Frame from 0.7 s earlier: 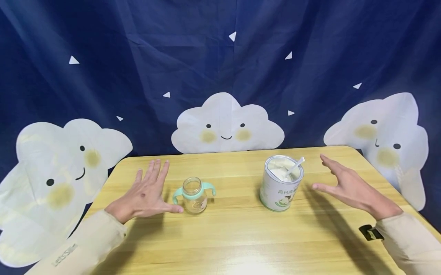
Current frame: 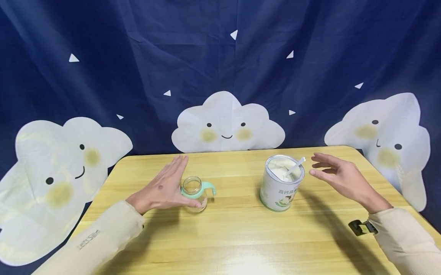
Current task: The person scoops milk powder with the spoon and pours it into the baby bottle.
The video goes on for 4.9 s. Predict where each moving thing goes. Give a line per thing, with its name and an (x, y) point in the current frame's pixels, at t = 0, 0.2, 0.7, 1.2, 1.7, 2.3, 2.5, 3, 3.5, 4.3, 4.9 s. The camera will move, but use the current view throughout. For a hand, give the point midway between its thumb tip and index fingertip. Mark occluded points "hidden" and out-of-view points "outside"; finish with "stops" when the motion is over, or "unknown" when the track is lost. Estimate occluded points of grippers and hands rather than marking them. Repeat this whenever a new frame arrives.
left hand: (192, 179) (196, 178) (208, 174) (220, 174) (232, 175) (244, 176) (249, 176) (259, 174) (270, 174) (278, 176) (279, 176)
right hand: (312, 163) (311, 162) (309, 161) (309, 159) (306, 159) (306, 160) (307, 160) (307, 159) (304, 160) (302, 164) (296, 166)

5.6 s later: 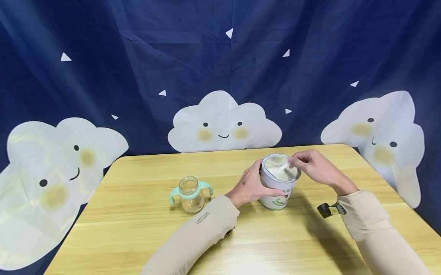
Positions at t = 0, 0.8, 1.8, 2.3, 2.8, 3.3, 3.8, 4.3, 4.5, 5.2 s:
white plastic measuring spoon: (285, 166) (289, 162) (292, 157) (287, 155) (282, 153) (277, 152) (271, 150) (263, 150) (259, 152) (246, 154)
left hand: (276, 175) (276, 176) (267, 172) (256, 170) (245, 166) (232, 161) (215, 163) (205, 169) (199, 171) (191, 183)
right hand: (290, 165) (304, 157) (308, 152) (305, 150) (299, 149) (295, 147) (289, 146) (281, 146) (277, 147) (264, 149)

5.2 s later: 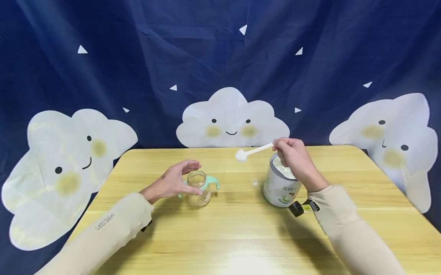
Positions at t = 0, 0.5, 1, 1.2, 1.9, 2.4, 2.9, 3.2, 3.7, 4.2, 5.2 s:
white plastic measuring spoon: (255, 150) (243, 152) (232, 154) (229, 155) (219, 158) (211, 164) (207, 171) (205, 173) (204, 175) (206, 173) (212, 164)
right hand: (273, 147) (261, 147) (250, 149) (246, 150) (235, 153) (226, 158) (219, 164) (211, 168) (212, 172) (215, 171) (226, 159)

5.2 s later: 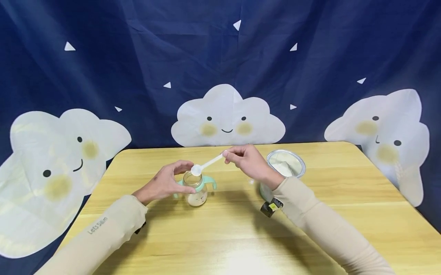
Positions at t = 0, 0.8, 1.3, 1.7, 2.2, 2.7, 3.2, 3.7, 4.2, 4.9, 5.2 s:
white plastic measuring spoon: (208, 163) (242, 153) (263, 153) (279, 153) (294, 154) (297, 157) (294, 162) (295, 163) (287, 164) (292, 158) (296, 160)
left hand: (193, 178) (206, 169) (222, 170) (237, 174) (253, 178) (263, 176) (275, 172) stops
right hand: (222, 158) (260, 145) (281, 146) (298, 146) (312, 148) (316, 154) (312, 156) (308, 157) (288, 157) (306, 151) (312, 154)

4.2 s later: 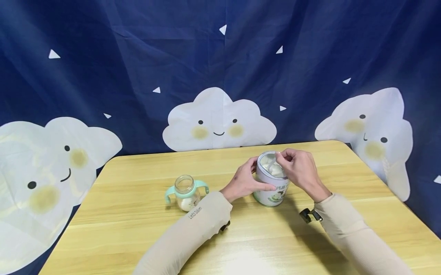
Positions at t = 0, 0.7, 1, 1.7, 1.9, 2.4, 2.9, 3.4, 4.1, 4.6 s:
white plastic measuring spoon: (277, 164) (282, 158) (286, 160) (286, 157) (285, 155) (284, 154) (280, 152) (274, 149) (264, 147) (256, 148)
left hand: (269, 173) (269, 173) (269, 173) (265, 171) (261, 169) (253, 169) (247, 168) (237, 165) (220, 160) (208, 160)
right hand: (278, 158) (296, 152) (301, 154) (301, 151) (301, 150) (299, 148) (296, 145) (291, 143) (281, 142) (272, 141)

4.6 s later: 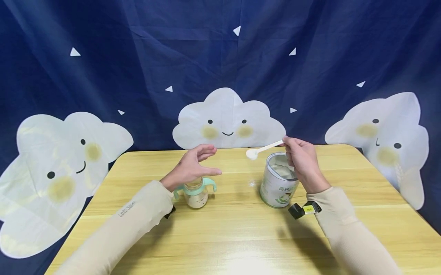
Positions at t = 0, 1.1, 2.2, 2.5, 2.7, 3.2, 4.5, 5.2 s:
white plastic measuring spoon: (265, 148) (244, 148) (223, 155) (216, 158) (213, 161) (207, 167) (204, 175) (207, 172)
left hand: (217, 159) (199, 173) (197, 183) (198, 185) stops
right hand: (282, 142) (260, 143) (239, 147) (232, 152) (229, 154) (221, 160) (217, 168) (221, 167)

